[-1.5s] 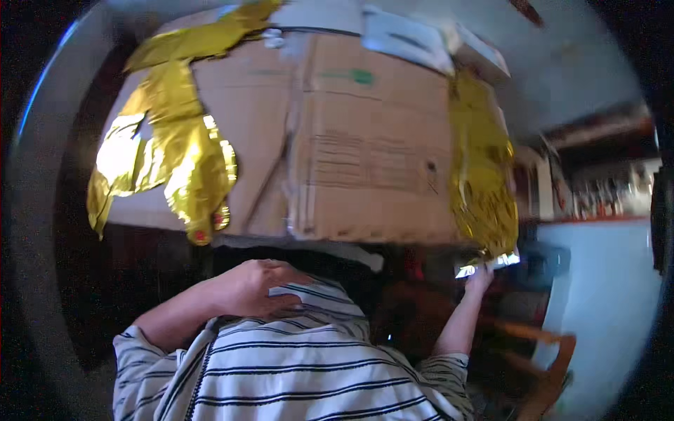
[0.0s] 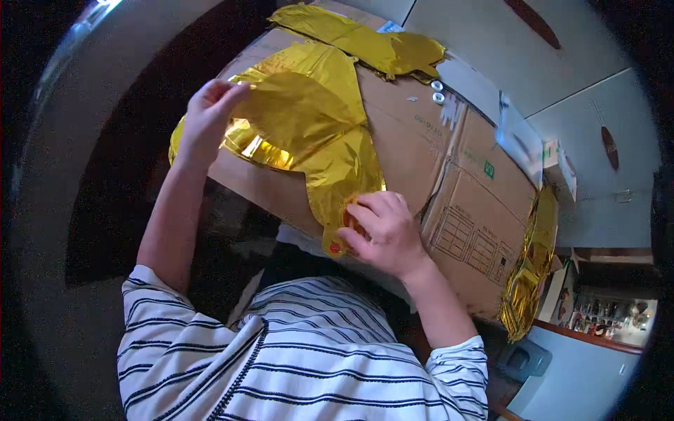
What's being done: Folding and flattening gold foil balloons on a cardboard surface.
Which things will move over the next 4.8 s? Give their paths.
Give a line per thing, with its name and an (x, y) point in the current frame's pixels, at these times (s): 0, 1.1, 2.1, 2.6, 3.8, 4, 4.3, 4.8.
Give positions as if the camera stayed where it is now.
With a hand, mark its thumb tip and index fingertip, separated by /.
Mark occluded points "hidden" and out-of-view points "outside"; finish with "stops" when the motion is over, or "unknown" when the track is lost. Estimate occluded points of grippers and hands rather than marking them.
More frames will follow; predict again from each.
gold foil letter A balloon: (305, 121) (301, 137) (219, 88) (153, 112) (443, 184) (432, 171) (421, 210) (410, 201)
left hand: (245, 83)/(244, 89) (301, 80)/(289, 75) (178, 64)/(172, 69) (101, 102)/(103, 104) (409, 177)/(424, 158) (396, 197)/(406, 185) (451, 193)/(470, 177) (435, 190)/(460, 170)
right hand: (345, 234)/(354, 215) (330, 127)/(335, 99) (262, 148)/(260, 111) (264, 146)/(262, 108) (492, 191)/(495, 177) (503, 182)/(525, 169) (500, 228)/(505, 215) (493, 262)/(500, 237)

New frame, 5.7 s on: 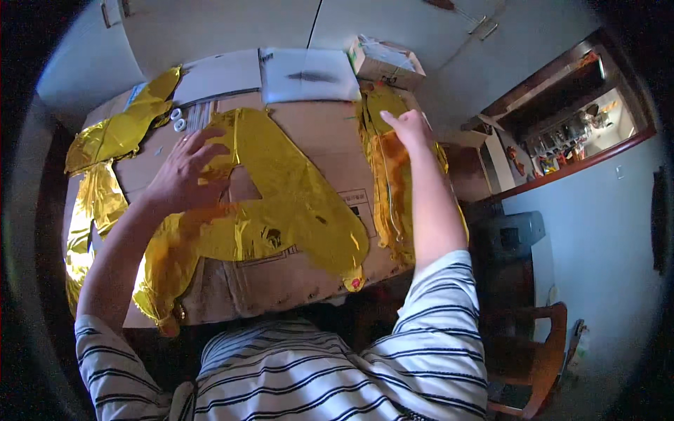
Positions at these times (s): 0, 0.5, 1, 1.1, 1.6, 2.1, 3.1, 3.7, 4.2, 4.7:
gold foil number 1 balloon: (395, 174) (399, 169) (401, 156) (438, 173) (582, 281) (271, 211) (286, 190) (245, 199) stops
left hand: (219, 182)/(223, 152) (372, 141)/(367, 132) (378, 143)/(380, 125) (383, 141)/(387, 123) (404, 130)/(404, 104) (254, 190)/(259, 147) (146, 187)/(141, 180) (169, 112)/(168, 108) (155, 97)/(151, 100) (164, 117)/(166, 113)
right hand: (380, 116)/(399, 126) (398, 117)/(401, 121) (434, 116)/(428, 113) (479, 136)/(469, 131) (607, 256)/(604, 244) (241, 71)/(260, 68) (254, 105)/(270, 96) (179, 103)/(177, 100) (177, 102)/(178, 97) (181, 107)/(178, 101)

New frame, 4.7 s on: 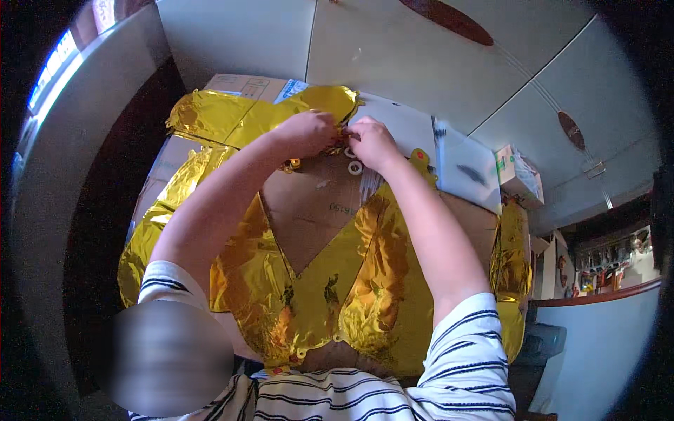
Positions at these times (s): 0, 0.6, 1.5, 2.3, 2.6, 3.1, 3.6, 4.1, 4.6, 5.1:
gold foil number 1 balloon: (258, 118) (258, 117) (177, 67) (567, 288) (574, 300) (427, 296) (400, 280) (402, 291) stops
left hand: (328, 139)/(330, 135) (331, 131)/(326, 127) outside unknown
right hand: (350, 139)/(346, 129) (352, 137)/(349, 126) (301, 143)/(310, 127) unknown

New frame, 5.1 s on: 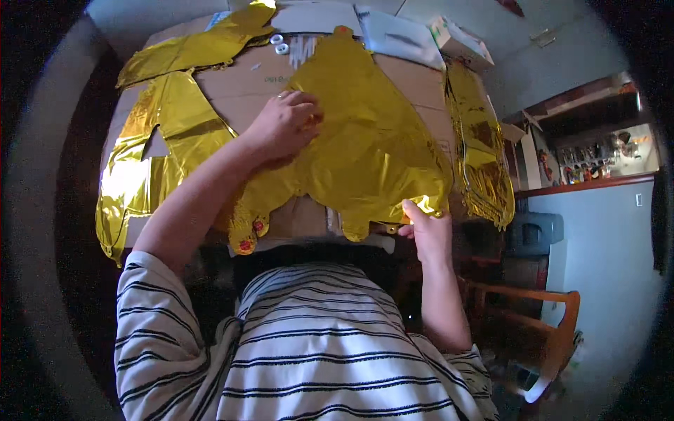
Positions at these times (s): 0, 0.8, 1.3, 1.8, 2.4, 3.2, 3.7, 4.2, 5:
left hand: (314, 130)/(319, 114) (305, 138)/(311, 119) (327, 139)/(334, 120) (330, 144)/(338, 123) (329, 168)/(341, 147) (326, 159)/(344, 145) (327, 154)/(340, 144) (357, 157)/(368, 149) (361, 169)/(374, 159)
right hand: (407, 201)/(408, 200) (423, 201)/(425, 200) (414, 202)/(413, 205) (416, 203)/(417, 201) (364, 216)/(373, 196) (372, 191)/(376, 170) (369, 194)/(374, 167) (373, 193)/(377, 166) (388, 244)/(382, 226)

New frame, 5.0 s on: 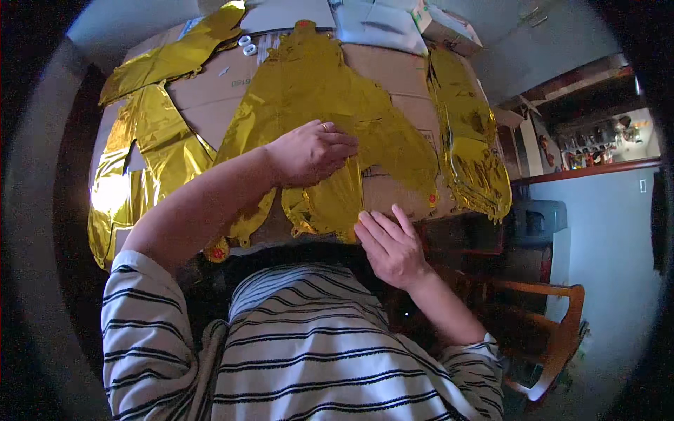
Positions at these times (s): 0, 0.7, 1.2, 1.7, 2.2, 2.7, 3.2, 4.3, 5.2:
left hand: (336, 167)/(350, 155) (340, 164)/(352, 152) (341, 163)/(352, 151) (342, 162)/(352, 152) (330, 122)/(338, 100) (331, 103)/(342, 89) (339, 94)/(344, 86) (237, 153)/(225, 127) (333, 160)/(333, 115)
right hand: (368, 245)/(360, 226) (371, 96)/(384, 94) (365, 85)/(358, 79) (351, 116)/(348, 97) (350, 119)/(348, 100) (355, 133)/(350, 119) (364, 141)/(353, 130) (367, 142)/(357, 130) (353, 150)/(349, 112)

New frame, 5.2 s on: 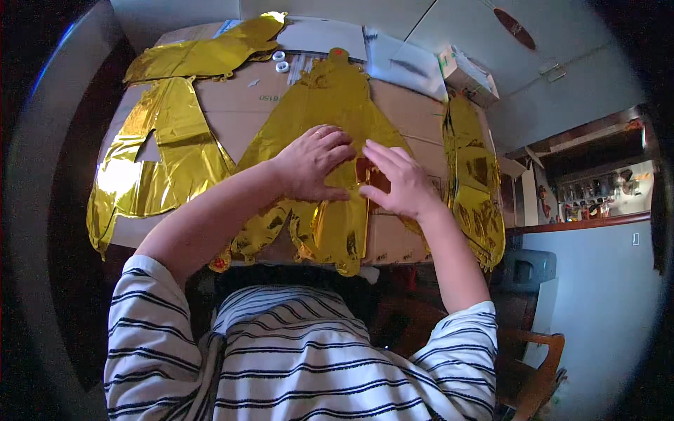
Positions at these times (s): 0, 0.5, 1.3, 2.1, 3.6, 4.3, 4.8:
left hand: (345, 193)/(353, 149) (348, 186)/(354, 146) (358, 140)/(365, 124) (361, 161)/(364, 153) (349, 193)/(365, 183) stops
right hand: (365, 186)/(368, 150) (364, 194)/(369, 154) (369, 184)/(369, 156) (368, 211)/(374, 190) (366, 275)/(365, 253) (355, 231)/(359, 210) (356, 245)/(359, 219)

